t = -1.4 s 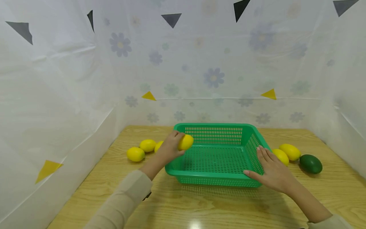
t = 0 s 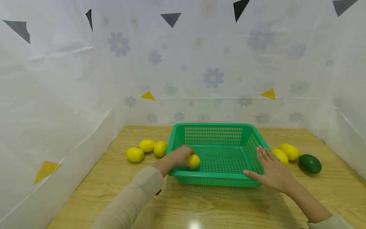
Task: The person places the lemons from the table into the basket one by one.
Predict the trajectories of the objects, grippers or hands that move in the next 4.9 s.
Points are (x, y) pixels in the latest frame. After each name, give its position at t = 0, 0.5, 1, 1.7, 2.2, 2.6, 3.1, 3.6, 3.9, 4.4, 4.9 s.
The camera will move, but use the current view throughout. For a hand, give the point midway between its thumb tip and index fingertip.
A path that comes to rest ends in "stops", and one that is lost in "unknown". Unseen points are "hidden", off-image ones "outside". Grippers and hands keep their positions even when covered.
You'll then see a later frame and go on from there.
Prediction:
left hand: (195, 162) (196, 165) (198, 163) (196, 152) (190, 144) (182, 141) (172, 140) (165, 142) (161, 143) (156, 145) (150, 148)

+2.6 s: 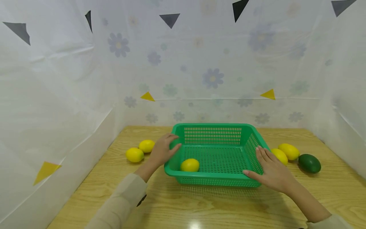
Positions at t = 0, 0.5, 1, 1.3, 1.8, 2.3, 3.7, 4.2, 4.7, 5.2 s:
left hand: (182, 141) (172, 140) (165, 142) (161, 143) (155, 146) (150, 149) (139, 155) (137, 155) (135, 155) (135, 157)

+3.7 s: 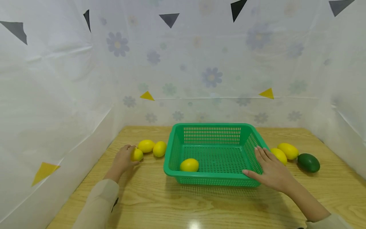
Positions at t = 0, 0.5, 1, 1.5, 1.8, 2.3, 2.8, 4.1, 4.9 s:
yellow lemon: (135, 155) (135, 155) (135, 155) (135, 156) (135, 157) (136, 157) (137, 158) (145, 151) (150, 145)
left hand: (139, 155) (137, 155) (134, 155) (134, 157) (134, 158) (135, 158) (136, 159) (145, 152) (151, 146)

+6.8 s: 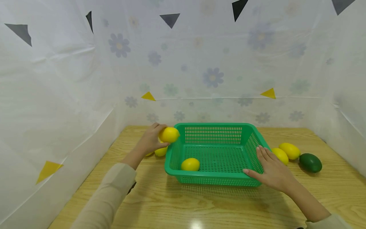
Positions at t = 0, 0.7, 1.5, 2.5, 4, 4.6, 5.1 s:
yellow lemon: (169, 135) (180, 137) (186, 143) (191, 150) stops
left hand: (170, 136) (181, 138) (188, 143) (192, 150) (195, 146) (187, 138) (178, 135)

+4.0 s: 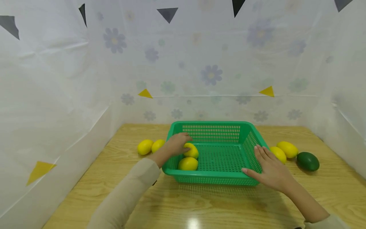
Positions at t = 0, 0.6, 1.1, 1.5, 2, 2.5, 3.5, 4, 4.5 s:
left hand: (193, 145) (185, 137) (176, 134) (167, 134) (159, 137) (153, 141) (146, 147) stops

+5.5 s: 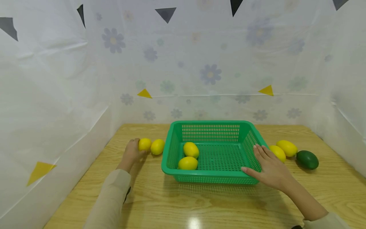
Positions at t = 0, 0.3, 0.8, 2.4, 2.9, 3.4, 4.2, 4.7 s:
yellow lemon: (144, 145) (144, 143) (144, 140) (155, 132) (161, 130) (167, 129) (174, 127) (180, 128)
left hand: (144, 146) (144, 144) (143, 142) (156, 132) (161, 130) (168, 129) (175, 127) (181, 129)

